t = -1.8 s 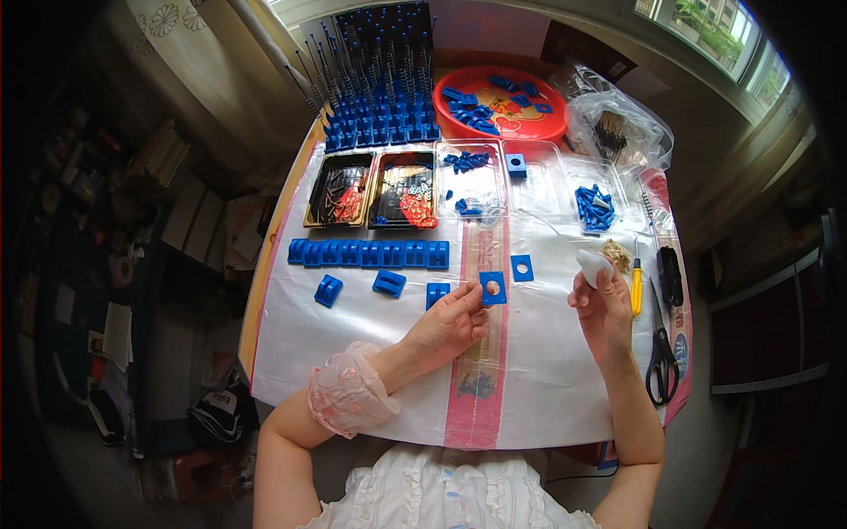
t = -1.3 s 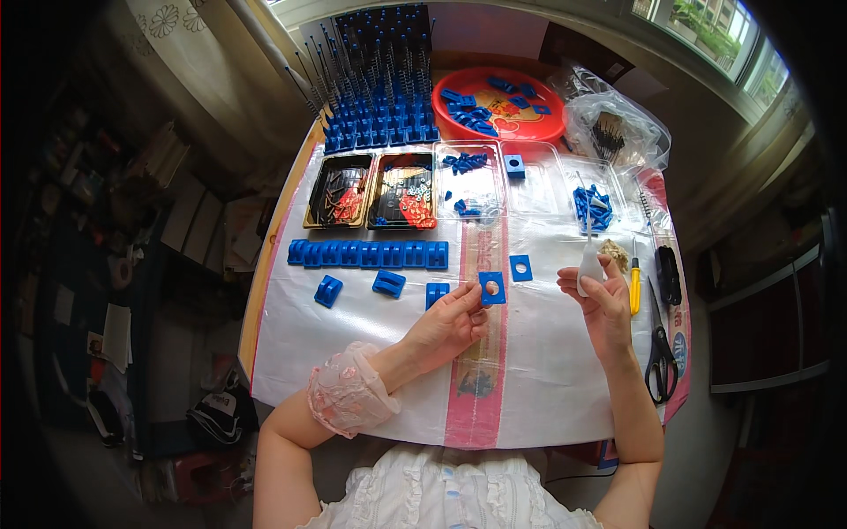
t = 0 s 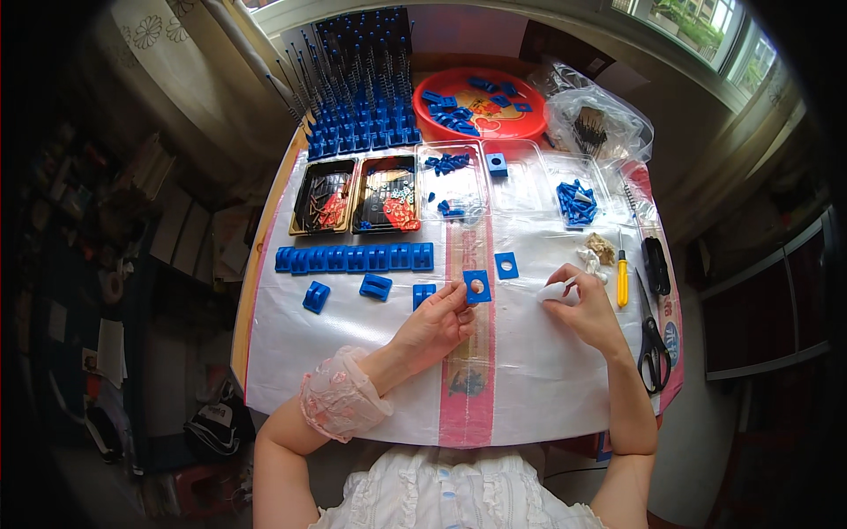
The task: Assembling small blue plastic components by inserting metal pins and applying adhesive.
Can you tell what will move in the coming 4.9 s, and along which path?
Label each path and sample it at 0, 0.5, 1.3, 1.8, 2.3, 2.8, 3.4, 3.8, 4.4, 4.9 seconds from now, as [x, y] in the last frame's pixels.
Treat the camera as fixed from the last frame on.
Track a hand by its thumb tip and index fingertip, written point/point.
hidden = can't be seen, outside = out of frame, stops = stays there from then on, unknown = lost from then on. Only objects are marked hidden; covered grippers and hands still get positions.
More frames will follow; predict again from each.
blue plastic plate with round hole: [476, 286] [483, 294] [492, 306] [492, 310] [493, 307] [510, 311] [503, 330] [506, 337] [537, 334] [521, 344]
left hand: [462, 285]/[471, 285] [467, 291]/[479, 290] [475, 300]/[493, 305] [472, 310]/[489, 313] [473, 307]/[492, 311] [459, 292]/[489, 305] [499, 340]/[515, 330] [502, 344]/[520, 338] [472, 336]/[470, 326] [440, 299]/[419, 291]
right hand: [549, 303]/[555, 286] [551, 308]/[557, 277] [514, 372]/[508, 350] [491, 341]/[483, 279] [491, 337]/[484, 281] [513, 333]/[513, 291] [526, 332]/[516, 313] [517, 353]/[516, 321] [540, 357]/[546, 318] [527, 365]/[528, 333]

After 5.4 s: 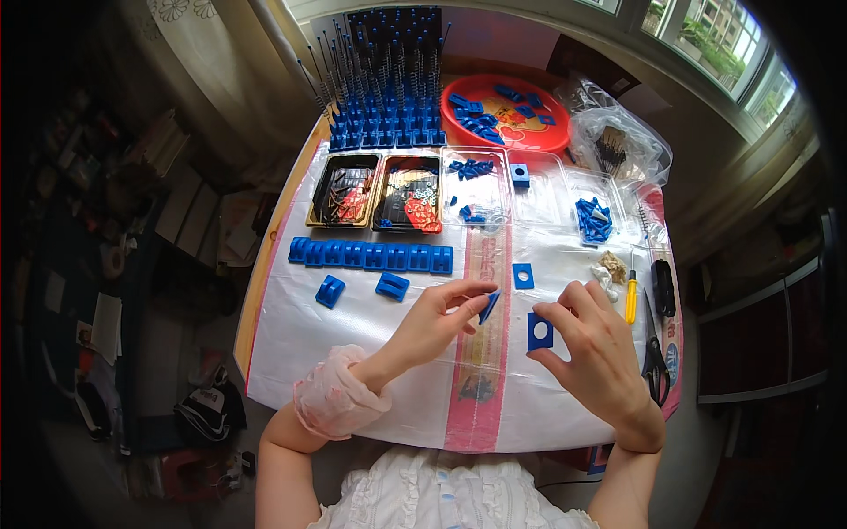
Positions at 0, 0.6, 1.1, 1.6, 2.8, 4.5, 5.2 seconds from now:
blue plastic plate with round hole: [540, 332] [523, 326] [517, 325] [515, 328] [514, 327] [509, 323] [507, 322]
blue slotted plastic housing: [488, 307] [504, 325] [505, 326] [504, 328] [502, 326] stops
left hand: [490, 304]/[496, 291] [494, 314]/[513, 317] stops
right hand: [543, 354]/[548, 317] [527, 348]/[529, 314] [523, 346]/[525, 315] unknown

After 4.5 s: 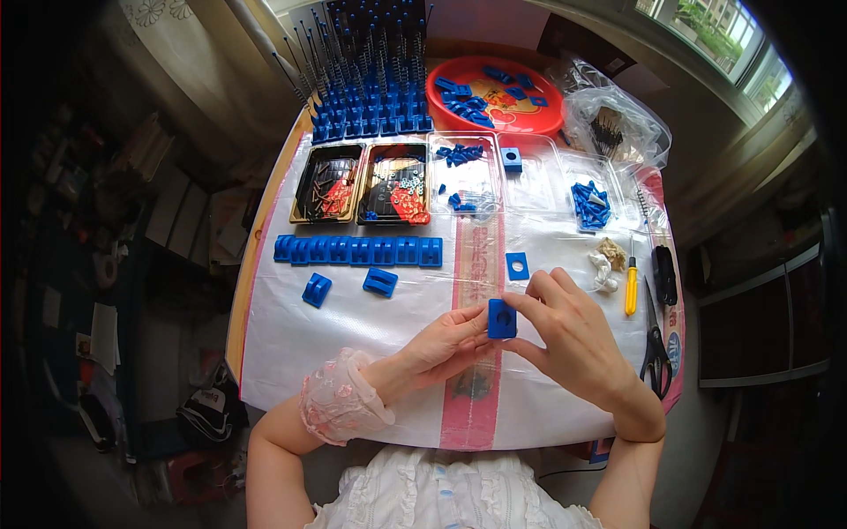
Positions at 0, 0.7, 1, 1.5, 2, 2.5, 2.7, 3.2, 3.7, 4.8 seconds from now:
blue plastic plate with round hole: [503, 319] [501, 317] [501, 317] [502, 320] [502, 323] [502, 322] [502, 322] [503, 322] [504, 315] [525, 289]
blue slotted plastic housing: [494, 320] [493, 319] [493, 319] [495, 320] [495, 321] [495, 320] [495, 320] [495, 320] [492, 315] [489, 298]
right hand: [520, 340]/[519, 304] [521, 330]/[526, 321] [513, 340]/[521, 329] [510, 338]/[517, 329] [508, 346]/[519, 333] [510, 342]/[516, 332] [510, 342]/[516, 332] [509, 341]/[516, 331] [506, 336]/[513, 323] [529, 317]/[540, 302]

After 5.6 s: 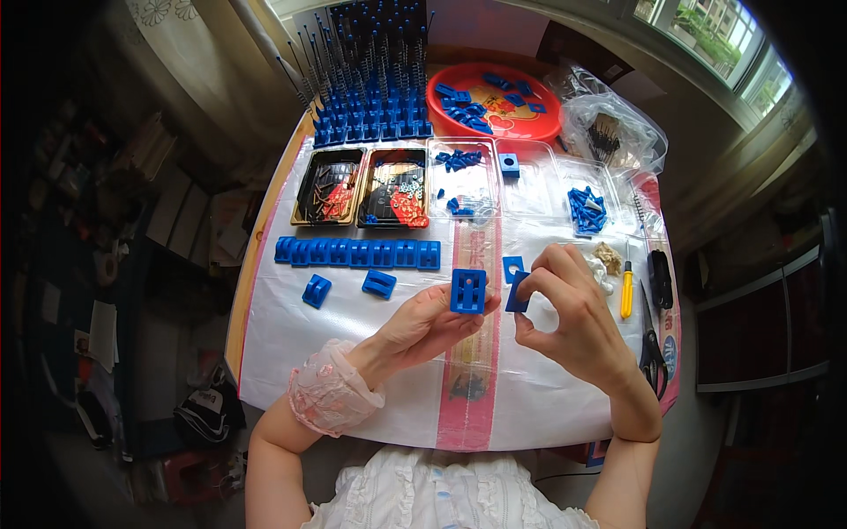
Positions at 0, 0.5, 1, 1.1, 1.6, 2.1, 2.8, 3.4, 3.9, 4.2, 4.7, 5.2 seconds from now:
blue plastic plate with round hole: [517, 292] [506, 307] [505, 308] [504, 307] [502, 299] [508, 302] [538, 289] [499, 332] [487, 292] [486, 293] stops
blue slotted plastic housing: [467, 291] [471, 328] [477, 327] [476, 325] [472, 317] [485, 299] [482, 298] [482, 293] [479, 297] stops
left hand: [456, 287]/[485, 288] [464, 318]/[497, 311] [467, 315]/[505, 313] [466, 312]/[506, 313] [456, 306]/[505, 299] [475, 291]/[495, 290] [468, 292]/[485, 295] [472, 288]/[489, 291] [469, 289]/[488, 289] [470, 292]/[489, 292] stops
right hand: [525, 317]/[535, 302] [517, 331]/[521, 316] [514, 336]/[519, 318] [511, 332]/[516, 314] [505, 321]/[506, 282] [515, 323]/[512, 283] [550, 313]/[548, 267] [508, 360]/[504, 308] [497, 314]/[489, 275] [493, 313]/[486, 276] stops

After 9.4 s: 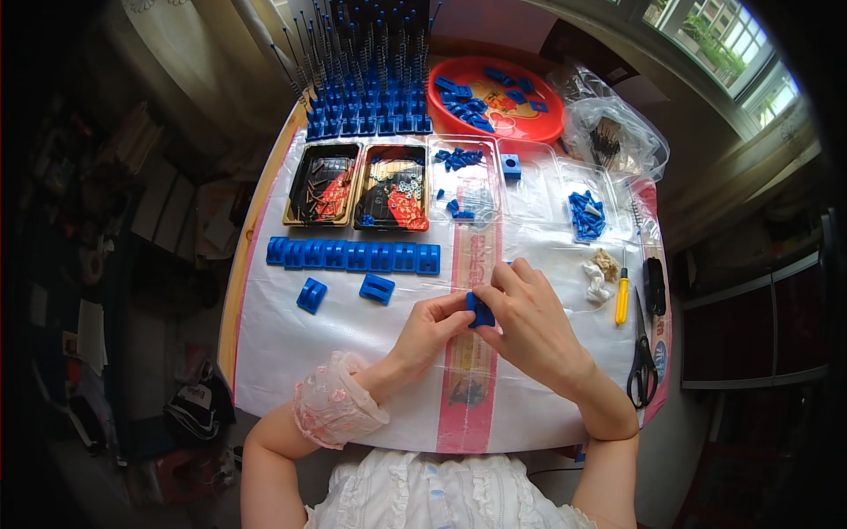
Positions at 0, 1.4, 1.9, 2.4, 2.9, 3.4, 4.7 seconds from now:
blue plastic plate with round hole: [482, 309] [491, 315] [494, 321] [497, 323] [496, 322] [496, 322] [487, 311]
blue slotted plastic housing: [471, 309] [489, 323] [492, 329] [495, 331] [495, 330] [495, 330] [486, 316]
left hand: [471, 315]/[486, 297] [482, 324]/[497, 296] [485, 330]/[499, 301] [487, 333]/[502, 303] [487, 330]/[503, 304] [486, 329]/[501, 302] [479, 314]/[490, 299]
right hand: [486, 329]/[488, 301] [500, 315]/[498, 307] [502, 316]/[499, 315] [498, 317]/[498, 318] [499, 316]/[498, 318] [498, 317]/[498, 318] [499, 320]/[495, 307]

